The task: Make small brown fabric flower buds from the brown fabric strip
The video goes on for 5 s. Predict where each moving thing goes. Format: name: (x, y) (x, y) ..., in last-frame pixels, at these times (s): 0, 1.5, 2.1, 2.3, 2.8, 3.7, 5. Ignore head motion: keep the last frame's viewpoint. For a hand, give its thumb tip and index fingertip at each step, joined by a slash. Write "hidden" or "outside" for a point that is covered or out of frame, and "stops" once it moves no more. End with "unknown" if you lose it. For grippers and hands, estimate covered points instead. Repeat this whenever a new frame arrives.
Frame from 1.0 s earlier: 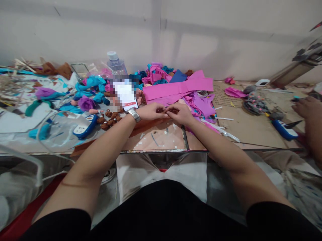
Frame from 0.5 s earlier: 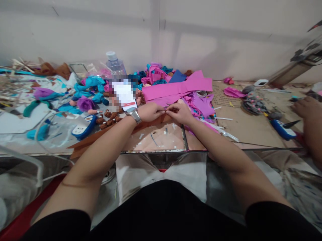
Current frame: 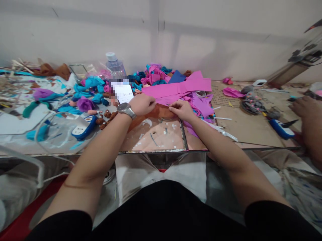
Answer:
brown fabric strip: (157, 112) (164, 114) (166, 115) (166, 115) (166, 115) stops
left hand: (155, 103)/(151, 107) (158, 110)/(160, 110) (162, 112)/(162, 111) (162, 111)/(163, 111) (163, 110)/(162, 113) (161, 112)/(162, 112) (164, 110)/(163, 113)

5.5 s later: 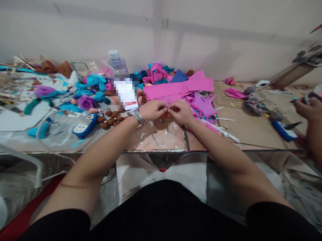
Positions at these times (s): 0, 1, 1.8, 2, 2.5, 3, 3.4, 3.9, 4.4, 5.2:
brown fabric strip: (166, 116) (167, 116) (167, 115) (167, 116) (168, 115) (168, 116) (168, 116) (168, 116) (167, 114) (162, 109)
left hand: (167, 110)/(165, 112) (166, 110)/(165, 112) (167, 111)/(166, 113) (167, 110)/(165, 112) (166, 110)/(165, 112) (167, 111)/(167, 112) (166, 111)/(165, 112) (166, 110)/(166, 111) (163, 109)/(163, 110) (151, 103)/(154, 103)
right hand: (166, 110)/(168, 111) (167, 110)/(168, 111) (167, 110)/(169, 112) (167, 110)/(169, 111) (168, 110)/(169, 111) (170, 111)/(170, 112) (167, 111)/(168, 112) (166, 111)/(168, 111) (170, 109)/(172, 110) (176, 105)/(177, 106)

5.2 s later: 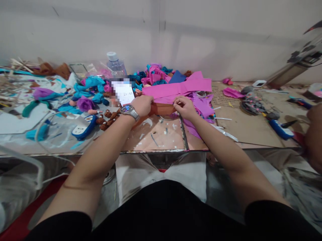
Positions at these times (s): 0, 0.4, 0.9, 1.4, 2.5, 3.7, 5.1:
brown fabric strip: (161, 109) (160, 108) (161, 107) (159, 109) (129, 113) stops
left hand: (150, 104)/(153, 104) (147, 103)/(150, 103) (149, 103)/(151, 104) (144, 105)/(146, 104) (165, 112)/(165, 114) (159, 108)/(157, 111) (168, 112)/(165, 115)
right hand: (174, 105)/(175, 107) (177, 103)/(177, 105) (178, 102)/(179, 103) (176, 105)/(176, 106) (169, 111)/(170, 113) (172, 108)/(173, 111) (170, 111)/(170, 113)

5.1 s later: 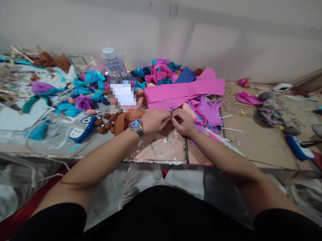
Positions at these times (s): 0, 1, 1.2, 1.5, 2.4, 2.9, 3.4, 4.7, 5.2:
brown fabric strip: (128, 118) (125, 117) (121, 119) (163, 121) (161, 126) (155, 127) (151, 127) stops
left hand: (170, 119)/(168, 122) (167, 115)/(166, 117) (167, 116)/(166, 117) (165, 115)/(164, 116) (166, 119)/(164, 121) (166, 121)/(162, 124) (164, 119)/(163, 121) (165, 121)/(162, 124) (168, 119)/(161, 123)
right hand: (172, 119)/(173, 120) (169, 117)/(170, 117) (168, 117)/(170, 117) (169, 117)/(171, 116) (168, 119)/(168, 118) stops

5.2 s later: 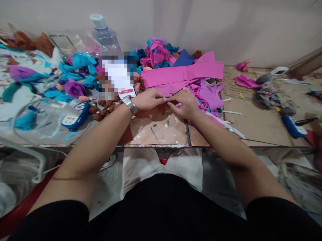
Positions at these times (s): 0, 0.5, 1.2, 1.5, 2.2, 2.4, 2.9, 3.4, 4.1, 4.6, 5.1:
brown fabric strip: (151, 112) (151, 112) (151, 110) (151, 111) (157, 107) (154, 112) (154, 110) (153, 110) (155, 110) (163, 108) (164, 109)
left hand: (168, 101)/(161, 107) (167, 103)/(161, 107) (163, 100)/(161, 104) (165, 101)/(161, 106) (156, 101)/(160, 101) (160, 103)/(163, 104) (159, 101)/(161, 105) (167, 101)/(161, 105) (168, 101)/(164, 105) (168, 101)/(165, 104) (169, 101)/(166, 104)

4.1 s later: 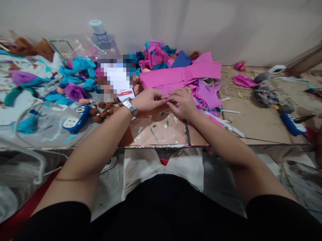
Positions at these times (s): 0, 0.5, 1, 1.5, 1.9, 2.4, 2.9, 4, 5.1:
brown fabric strip: (154, 111) (162, 109) (163, 109) (165, 108) (165, 108) (166, 107) (165, 107) (158, 113) (162, 111)
left hand: (167, 102)/(162, 106) (167, 102)/(164, 105) (168, 102)/(165, 105) (167, 102)/(166, 104) (166, 101)/(164, 104) (163, 102)/(163, 103) (158, 99)/(161, 100) (160, 105)/(161, 107) (162, 107)/(163, 107)

